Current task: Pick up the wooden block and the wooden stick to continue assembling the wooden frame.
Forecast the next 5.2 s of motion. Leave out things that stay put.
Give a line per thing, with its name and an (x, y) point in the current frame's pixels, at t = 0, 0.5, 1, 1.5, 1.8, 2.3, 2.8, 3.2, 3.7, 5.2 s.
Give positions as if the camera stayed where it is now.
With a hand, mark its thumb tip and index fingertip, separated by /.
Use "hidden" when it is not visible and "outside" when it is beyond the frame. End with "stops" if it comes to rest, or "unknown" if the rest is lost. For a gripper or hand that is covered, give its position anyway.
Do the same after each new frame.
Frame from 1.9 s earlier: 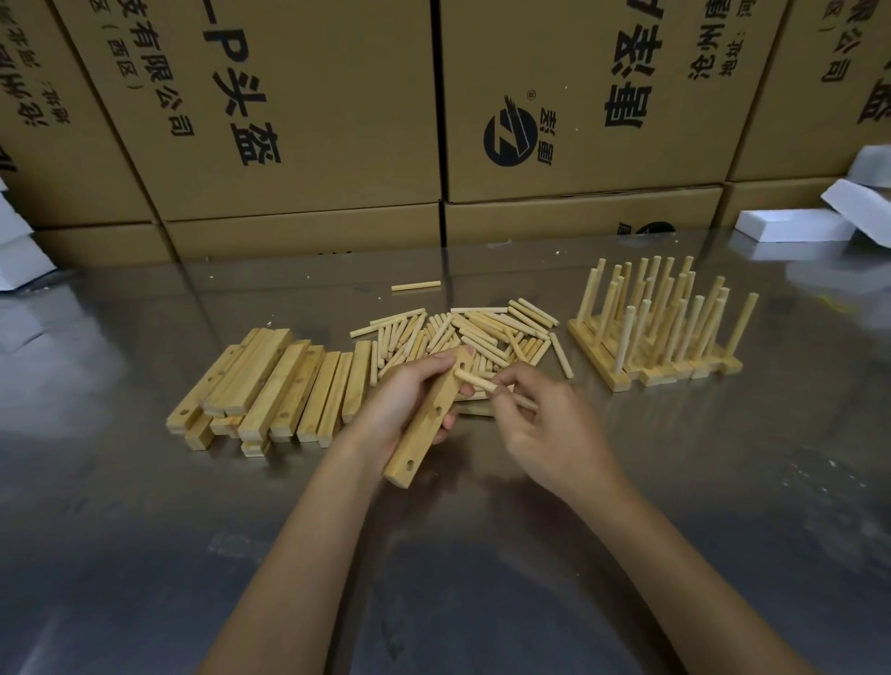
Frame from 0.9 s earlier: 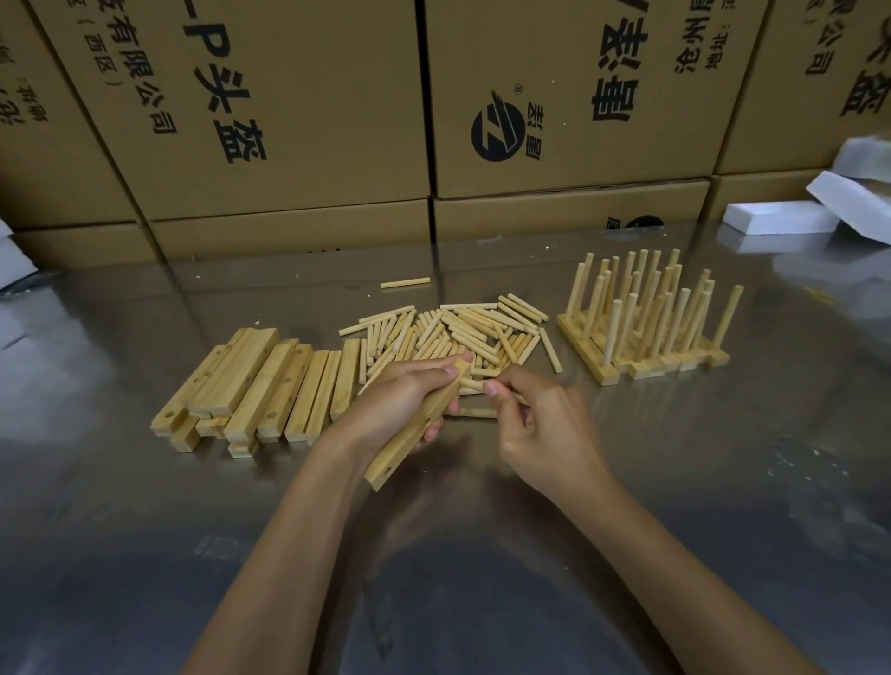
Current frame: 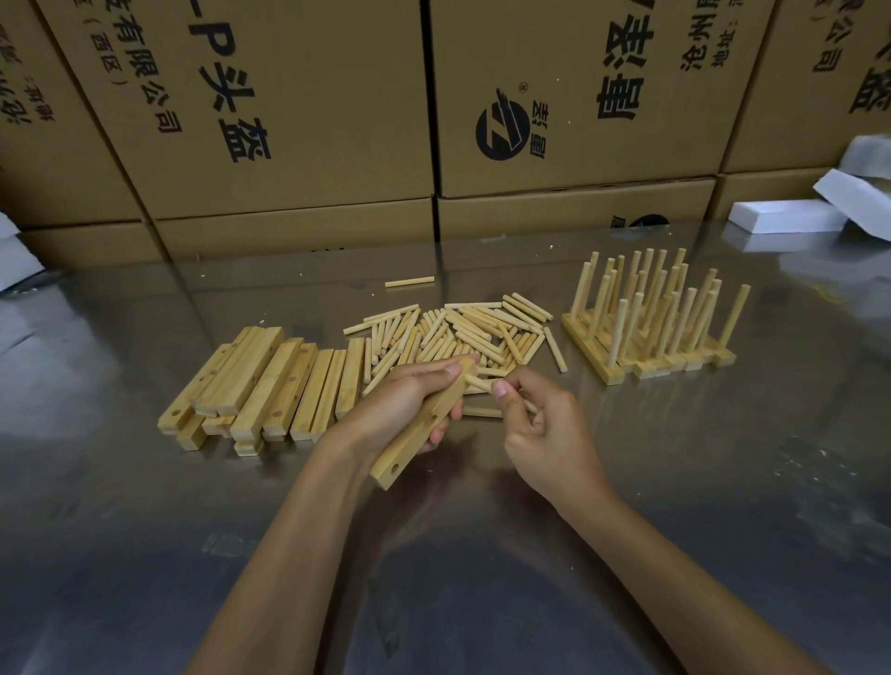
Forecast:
wooden block with holes: (425, 423) (431, 416) (377, 392) (424, 413) (438, 418) (440, 407) (384, 390) (396, 394) (399, 399) (559, 334)
wooden dowel stick: (497, 388) (507, 377) (426, 326) (487, 351) (507, 363) (501, 336) (411, 313) (430, 323) (438, 332) (561, 266)
wooden dowel stick: (482, 412) (482, 412) (476, 411) (471, 400) (480, 402) (489, 376) (411, 344) (430, 353) (440, 364) (573, 300)
wooden dowel stick: hidden hidden hidden hidden hidden hidden (460, 405) (455, 415) (436, 422) (593, 335)
left hand: (458, 369)/(484, 360) (465, 358)/(483, 333) (379, 337)/(406, 363) (438, 351)/(460, 383) (452, 350)/(472, 369) (440, 339)/(466, 360) (367, 339)/(399, 355) (383, 338)/(411, 351) (389, 341)/(414, 360) (445, 340)/(434, 322)
right hand: (499, 387)/(498, 410) (505, 370)/(499, 389) (475, 418)/(473, 406) (473, 406)/(453, 393) (483, 404)/(458, 404) (466, 389)/(475, 353) (478, 414)/(476, 409) (470, 418)/(466, 421) (454, 423)/(426, 413) (571, 371)/(583, 378)

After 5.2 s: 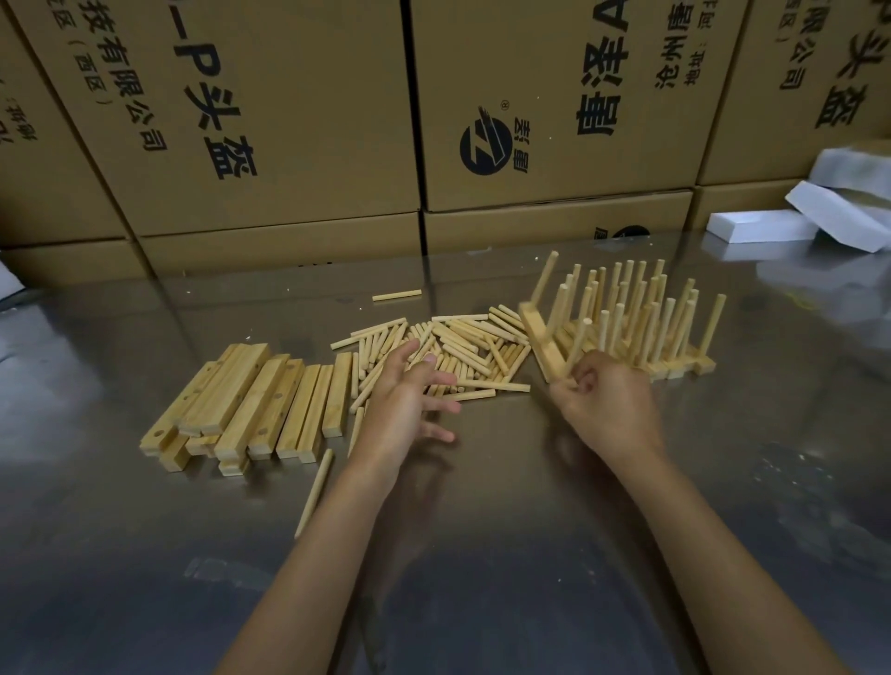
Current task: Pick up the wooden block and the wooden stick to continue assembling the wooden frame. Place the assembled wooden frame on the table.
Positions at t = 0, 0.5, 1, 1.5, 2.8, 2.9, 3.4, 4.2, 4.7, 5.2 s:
wooden block with holes: (544, 345) (562, 356) stops
wooden block with holes: (337, 394) (337, 394) (337, 394) (337, 394) (374, 377) (427, 345) (629, 388) (431, 428) (422, 410) (434, 419)
wooden dowel stick: (544, 278) (555, 300) stops
left hand: (431, 354)/(420, 336) (424, 363)/(431, 348) (369, 371)/(382, 356) (356, 396)/(347, 394) (359, 379)/(331, 391) (387, 354)/(371, 374) (487, 358)/(505, 364) (442, 365)/(472, 373) (451, 373)/(478, 378) (458, 376)/(478, 367)
right hand: (556, 382)/(568, 389) (586, 376)/(603, 395) (506, 404)/(502, 402) (494, 411)/(487, 419) (497, 409)/(490, 419) (492, 401)/(485, 411) (498, 379)/(490, 391) (497, 405)/(489, 386) (500, 387)/(482, 379) (496, 393)/(477, 388)

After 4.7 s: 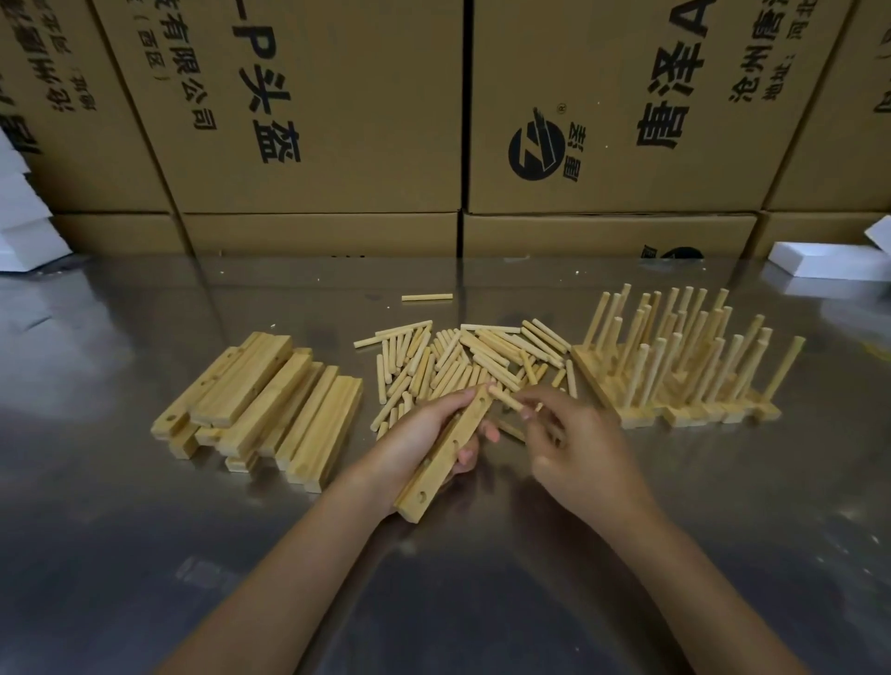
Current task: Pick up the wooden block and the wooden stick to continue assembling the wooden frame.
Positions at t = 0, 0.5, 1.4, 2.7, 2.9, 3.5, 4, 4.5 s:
wooden dowel stick: (518, 406) (518, 418) (520, 414) (496, 386) (502, 388) (505, 390) (502, 392) (496, 377)
wooden dowel stick: hidden hidden hidden (492, 425) (492, 429) (494, 442) (492, 438) (487, 419)
left hand: (476, 392)/(505, 399) (484, 396)/(506, 388) (481, 392)/(506, 381) (453, 381)/(479, 378) (454, 383)/(480, 382) (453, 384)/(480, 381) (452, 385)/(478, 380) (445, 385)/(471, 384)
right hand: (529, 415)/(510, 404) (524, 420)/(504, 412) (536, 385)/(529, 394) (502, 419)/(497, 424) (494, 431)/(478, 421) (478, 440)/(463, 435) (478, 433)/(483, 424) (547, 428)/(553, 439)

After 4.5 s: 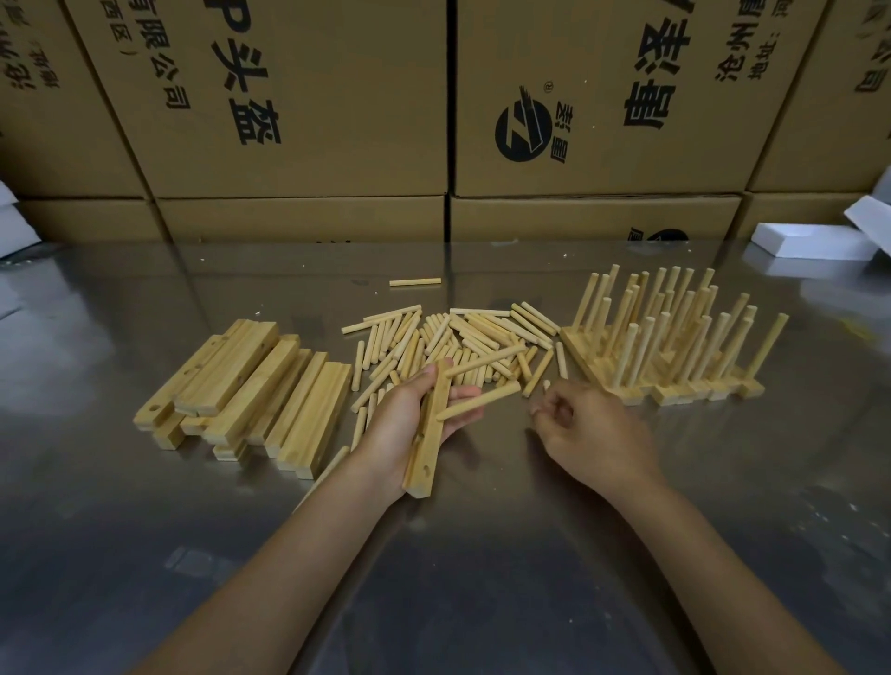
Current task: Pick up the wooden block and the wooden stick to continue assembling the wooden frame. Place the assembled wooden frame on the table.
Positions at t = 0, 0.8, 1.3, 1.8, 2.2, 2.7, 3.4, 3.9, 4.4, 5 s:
wooden block with holes: (430, 429) (427, 428) (419, 425) (413, 423) (431, 409) (581, 369) (594, 364) (570, 359) (597, 366) (600, 368)
wooden block with holes: (323, 419) (323, 419) (323, 419) (323, 419) (323, 419) (323, 419) (323, 419) (323, 419) (323, 419) (330, 393)
wooden dowel stick: (486, 359) (481, 361) (477, 365) (462, 358) (441, 330) (592, 306) (601, 300) (558, 292) (595, 303) (592, 302)
wooden dowel stick: (477, 401) (476, 400) (473, 404) (464, 398) (461, 364) (609, 331) (618, 325) (578, 319) (606, 329) (606, 329)
wooden dowel stick: (546, 387) (472, 453) (461, 459) (462, 457) (493, 409) (635, 361) (646, 357) (610, 349) (629, 359) (630, 359)
left hand: (435, 369)/(461, 367) (431, 366)/(459, 367) (426, 365)/(452, 363) (410, 364)/(435, 358) (397, 354)/(419, 349) (469, 371)/(472, 353) (468, 379)/(477, 366) (469, 380)/(480, 369) (469, 384)/(482, 373) (361, 365)/(356, 348)
right hand: (537, 409)/(543, 419) (462, 455)/(436, 458) (443, 453)/(429, 465) (443, 449)/(434, 455) (430, 451)/(454, 461) (583, 391)/(610, 416) (605, 382)/(635, 415) (574, 378)/(605, 407) (591, 383)/(632, 419) (547, 387)/(580, 441)

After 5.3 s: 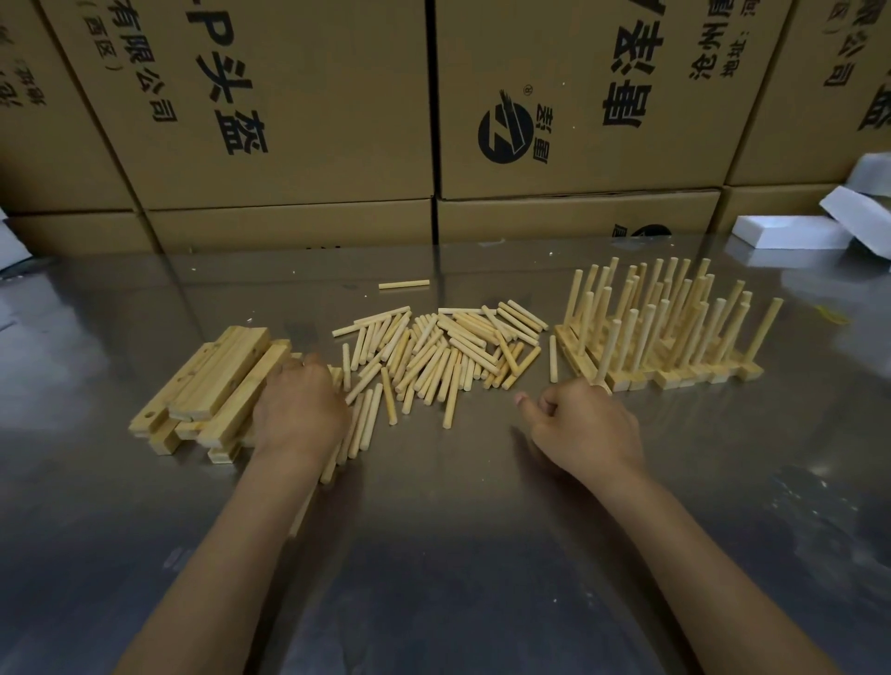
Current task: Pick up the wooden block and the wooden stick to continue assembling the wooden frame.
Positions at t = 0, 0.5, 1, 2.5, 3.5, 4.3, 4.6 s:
wooden block with holes: (323, 380) (328, 355) (421, 430) (432, 457) (422, 437) (414, 427) (421, 432)
wooden dowel stick: hidden hidden (509, 345) (498, 412) (482, 368) (456, 350) (463, 357)
wooden dowel stick: hidden hidden hidden hidden hidden (478, 379) (450, 409)
left hand: (325, 392)/(314, 376) (344, 340)/(325, 333) (436, 367)/(473, 382) (460, 393)/(483, 409) (439, 377)/(454, 393) (422, 373)/(443, 383) (426, 373)/(445, 389)
right hand: (521, 388)/(548, 435) (437, 422)/(451, 425) (493, 369)/(499, 356) (491, 408)/(474, 406) (509, 389)/(511, 360) (513, 371)/(500, 381) (474, 405)/(457, 414)

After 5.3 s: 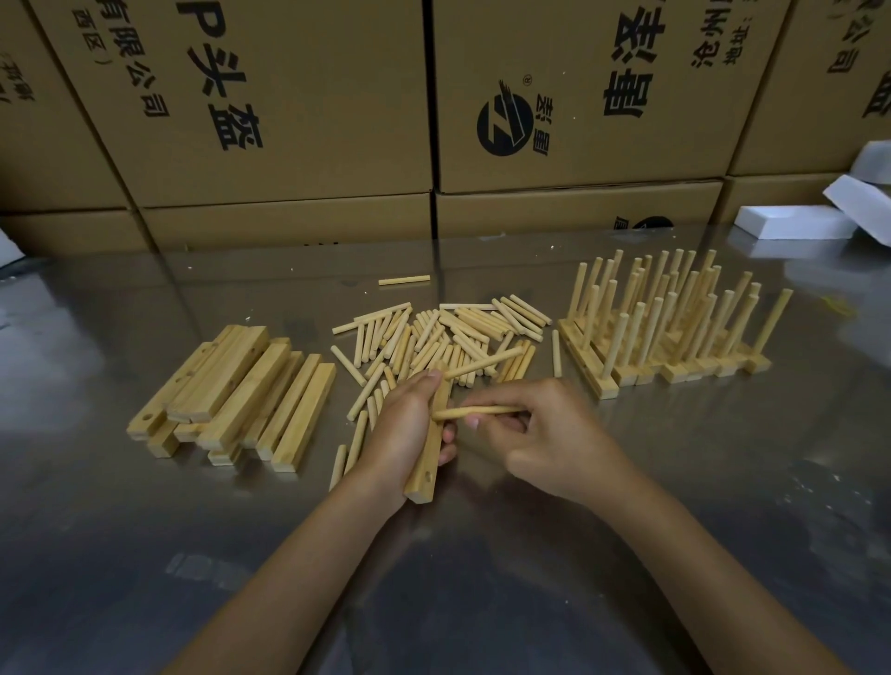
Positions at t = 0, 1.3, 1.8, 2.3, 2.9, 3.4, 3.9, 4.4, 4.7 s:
wooden block with holes: (430, 440) (419, 429) (419, 420) (415, 423) (411, 417) (409, 421) (409, 421) (404, 418) (399, 416)
wooden dowel stick: (483, 362) (480, 369) (473, 358) (462, 349) (428, 330) (433, 338) (439, 341) (437, 342) (412, 323)
wooden dowel stick: (477, 411) (473, 422) (474, 405) (467, 393) (438, 359) (447, 374) (454, 382) (451, 385) (422, 359)
wooden dowel stick: (557, 353) (557, 353) (557, 353) (551, 355) (498, 394) (449, 424) (454, 437) (448, 439) (425, 406)
left hand: (436, 373)/(453, 381) (432, 368)/(439, 360) (447, 372)/(450, 360) (438, 372)/(444, 370) (418, 363)/(435, 372) (416, 362)/(435, 365) (417, 362)/(430, 361) (415, 362)/(426, 360) (399, 358)/(419, 365)
right hand: (475, 416)/(449, 412) (460, 414)/(446, 427) (466, 388)/(470, 392) (539, 386)/(543, 382) (492, 395)/(493, 366) (449, 432)/(441, 424) (452, 436)/(428, 436) (441, 429)/(436, 432) (493, 414)/(485, 375)

